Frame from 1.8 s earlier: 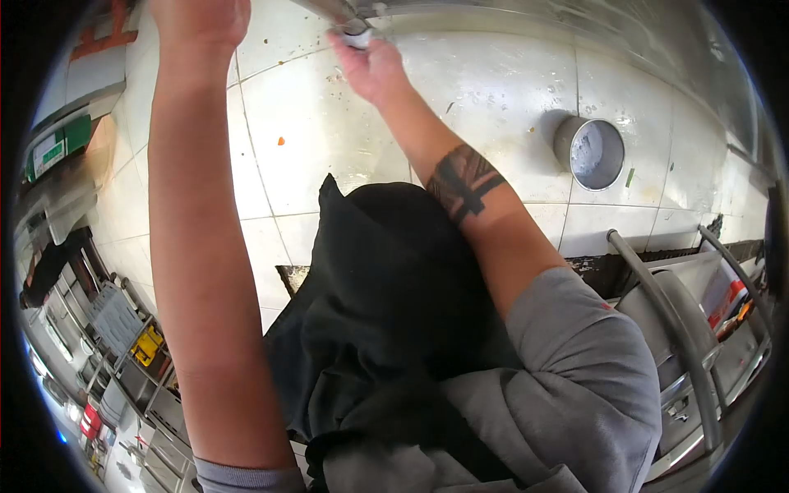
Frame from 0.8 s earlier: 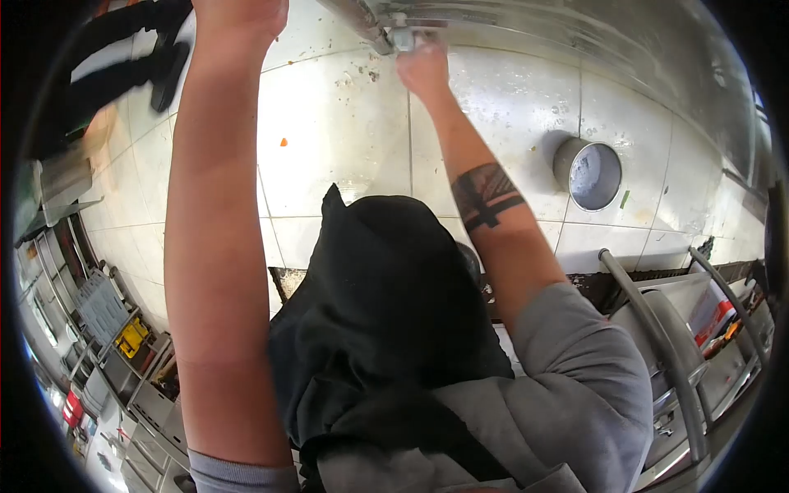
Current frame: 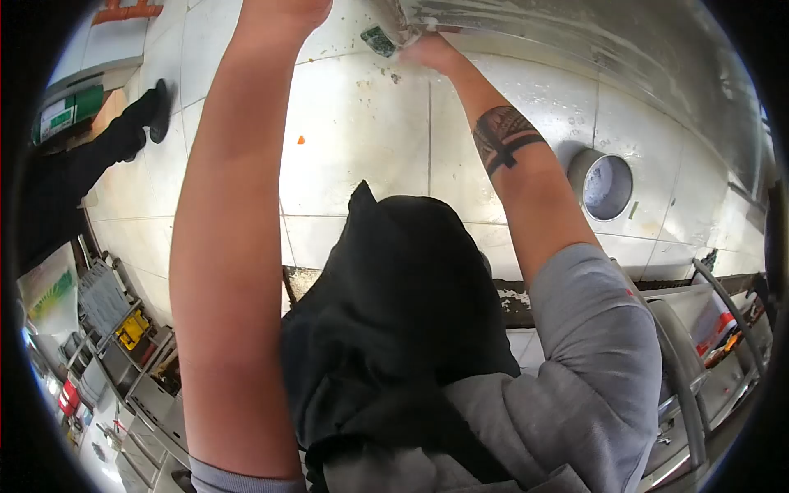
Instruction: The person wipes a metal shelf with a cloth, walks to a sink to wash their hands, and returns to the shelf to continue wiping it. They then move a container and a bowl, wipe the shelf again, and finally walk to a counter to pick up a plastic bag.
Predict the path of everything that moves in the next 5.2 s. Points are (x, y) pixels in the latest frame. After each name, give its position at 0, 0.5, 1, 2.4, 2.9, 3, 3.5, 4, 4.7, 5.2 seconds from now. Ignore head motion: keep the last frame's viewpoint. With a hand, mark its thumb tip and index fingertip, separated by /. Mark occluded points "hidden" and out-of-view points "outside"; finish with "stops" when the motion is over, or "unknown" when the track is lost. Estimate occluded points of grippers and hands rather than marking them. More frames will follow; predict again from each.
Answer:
green soapy scouring pad: (378, 42) (375, 30) (371, 14) hidden (424, 46) (428, 42) (753, 128) hidden hidden (621, 175)
left hand: outside outside outside outside outside (415, 13)/outside unknown
right hand: (388, 52)/(388, 41) (366, 35)/(360, 36) (369, 52)/(366, 41) (343, 113)/(350, 87) (435, 53)/(432, 38) (440, 63)/(446, 48) unknown

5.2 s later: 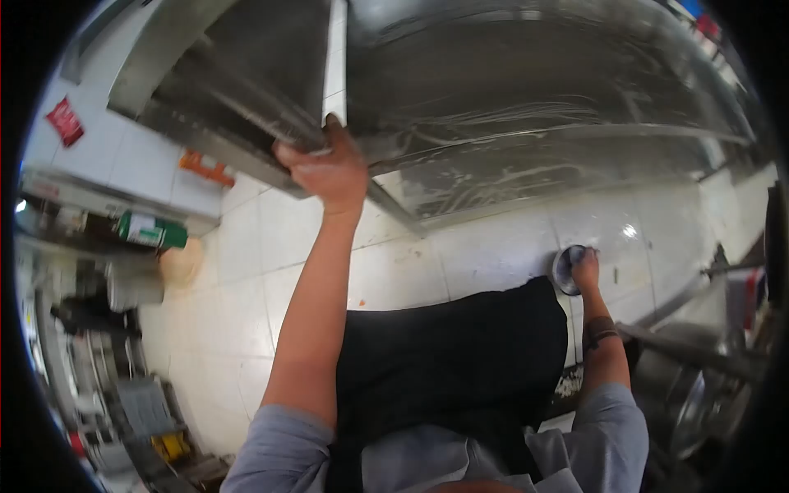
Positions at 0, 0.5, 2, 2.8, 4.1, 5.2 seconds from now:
green soapy scouring pad: (574, 256) (580, 229) (372, 139) (517, 21) (526, 36) (368, 67)
left hand: (333, 119)/(292, 129) (344, 132)/(298, 140) (382, 191)/(354, 178) (389, 181)/(382, 171) (387, 187)/(378, 172) (386, 187)/(383, 185)
right hand: (578, 263)/(581, 251) (593, 226)/(588, 205) (350, 173)/(352, 134) (508, 19)/(513, 21) (522, 42)/(515, 35) (367, 79)/(360, 68)

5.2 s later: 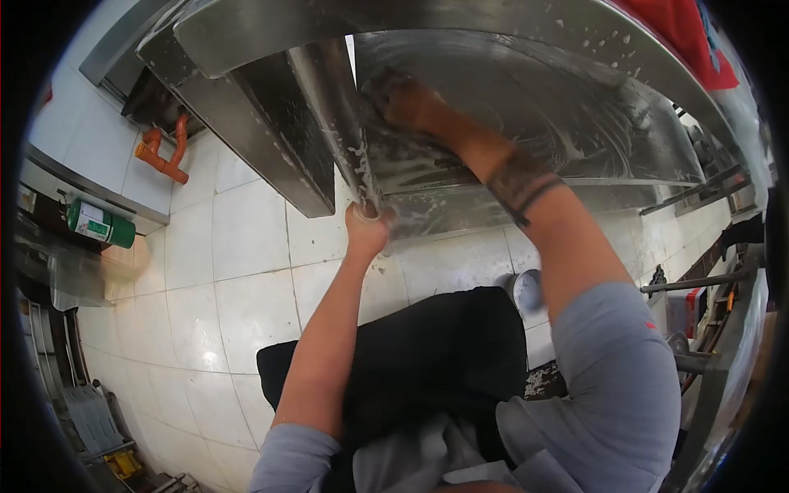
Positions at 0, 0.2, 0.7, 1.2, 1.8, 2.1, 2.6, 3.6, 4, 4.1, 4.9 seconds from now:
green soapy scouring pad: (383, 88) (468, 74) (536, 166) (527, 292) (408, 127) (368, 158) (370, 131) (330, 101) (361, 138) (368, 165) (280, 22)
left hand: (390, 211)/(385, 209) (389, 209)/(386, 206) (391, 216)/(389, 215) (396, 215)/(392, 215) (387, 221)/(371, 196) (263, 251)/(248, 232) (148, 7)/outside (155, 15)/(168, 1) (174, 15)/outside (171, 16)/outside (240, 31)/outside
right hand: (381, 100)/(374, 86) (445, 79)/(436, 67) (545, 179)/(536, 159) (523, 294)/(527, 289) (411, 108)/(435, 73) (360, 111)/(350, 105) (315, 139)/(373, 91) (334, 161)/(301, 129) (345, 160)/(368, 110) (352, 182)/(375, 131) (281, 42)/(272, 33)

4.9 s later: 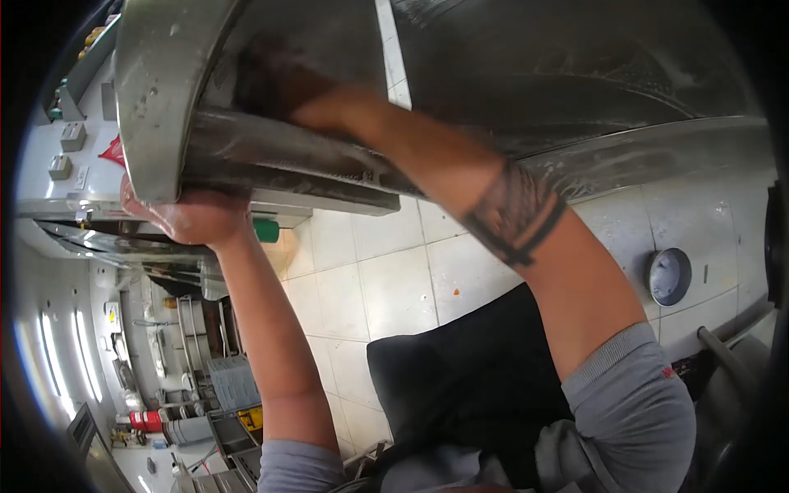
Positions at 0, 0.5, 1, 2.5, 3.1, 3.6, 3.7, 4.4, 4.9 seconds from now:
green soapy scouring pad: (255, 76) (354, 87) (375, 110) (342, 205) (492, 213) (432, 115) (431, 111) (439, 109) (248, 85)
left hand: (195, 139)/(158, 144) (182, 148)/(159, 150) (151, 175)/(151, 154) (136, 181)/(140, 168) (139, 186)/(144, 167) (168, 161)/(139, 161) (162, 168)/(135, 162) (182, 156)/(144, 169) (195, 145)/(145, 162)
right hand: (264, 93)/(259, 85) (354, 103)/(331, 90) (371, 101)/(375, 82) (320, 220)/(340, 181) (490, 229)/(492, 179) (435, 135)/(450, 102) (431, 134)/(450, 102) (442, 114)/(446, 104) (256, 102)/(236, 79)

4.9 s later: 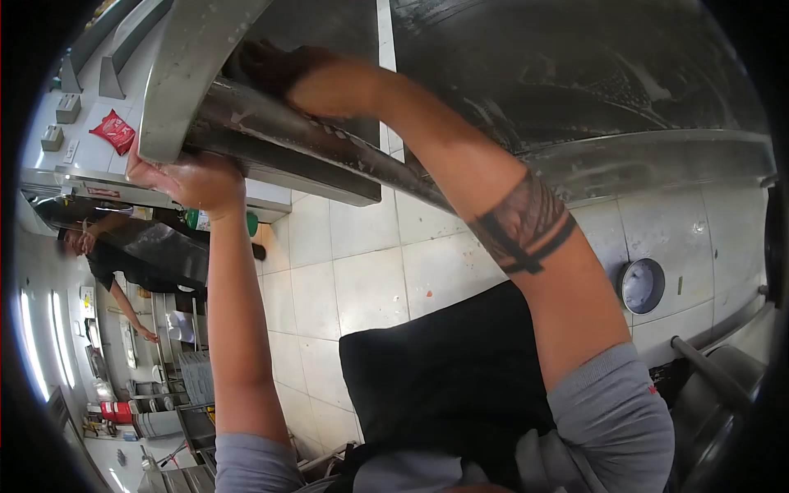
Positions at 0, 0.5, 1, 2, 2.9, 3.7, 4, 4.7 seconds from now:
green soapy scouring pad: (254, 67) (322, 106) (388, 152) (300, 92) (298, 119) (341, 142) (440, 187) (546, 22)
left hand: (199, 114)/(150, 124) (192, 151)/(161, 153) (136, 156)/(134, 151) (147, 149)/(145, 146) (130, 164)/(139, 146) (129, 157)/(133, 144) (136, 158)/(137, 142) (146, 145)/(146, 128)
right hand: (260, 83)/(243, 60) (322, 112)/(315, 92) (359, 126)/(357, 120) (287, 139)/(288, 88) (283, 150)/(291, 93) (312, 171)/(337, 109) (445, 196)/(435, 158) (534, 22)/(534, 16)

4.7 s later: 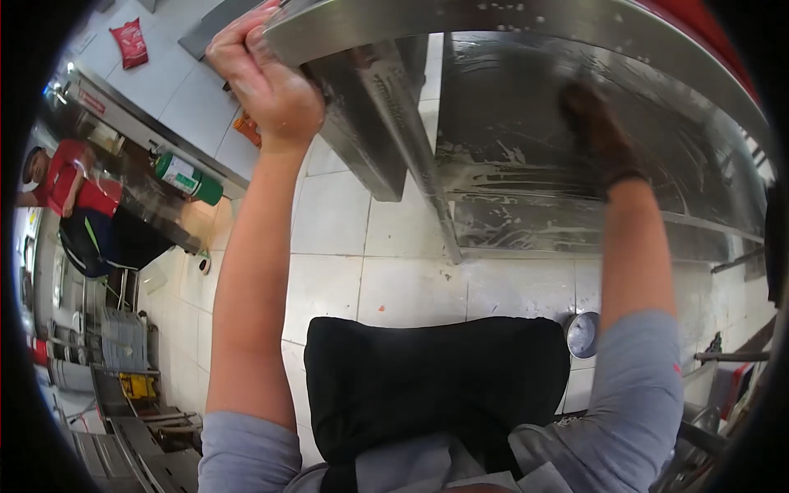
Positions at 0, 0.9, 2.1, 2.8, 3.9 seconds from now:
green soapy scouring pad: (573, 101) hidden (484, 189) (669, 160) (526, 133)
left hand: (262, 31)/(270, 16) (249, 39)/(245, 39) (253, 45)/(253, 27) (261, 40)/(258, 20) (257, 39)/(262, 27)
right hand: (565, 98)/(565, 93) (483, 153)/(478, 132) (475, 201)/(480, 201) (668, 151)/(672, 148) (523, 149)/(512, 133)

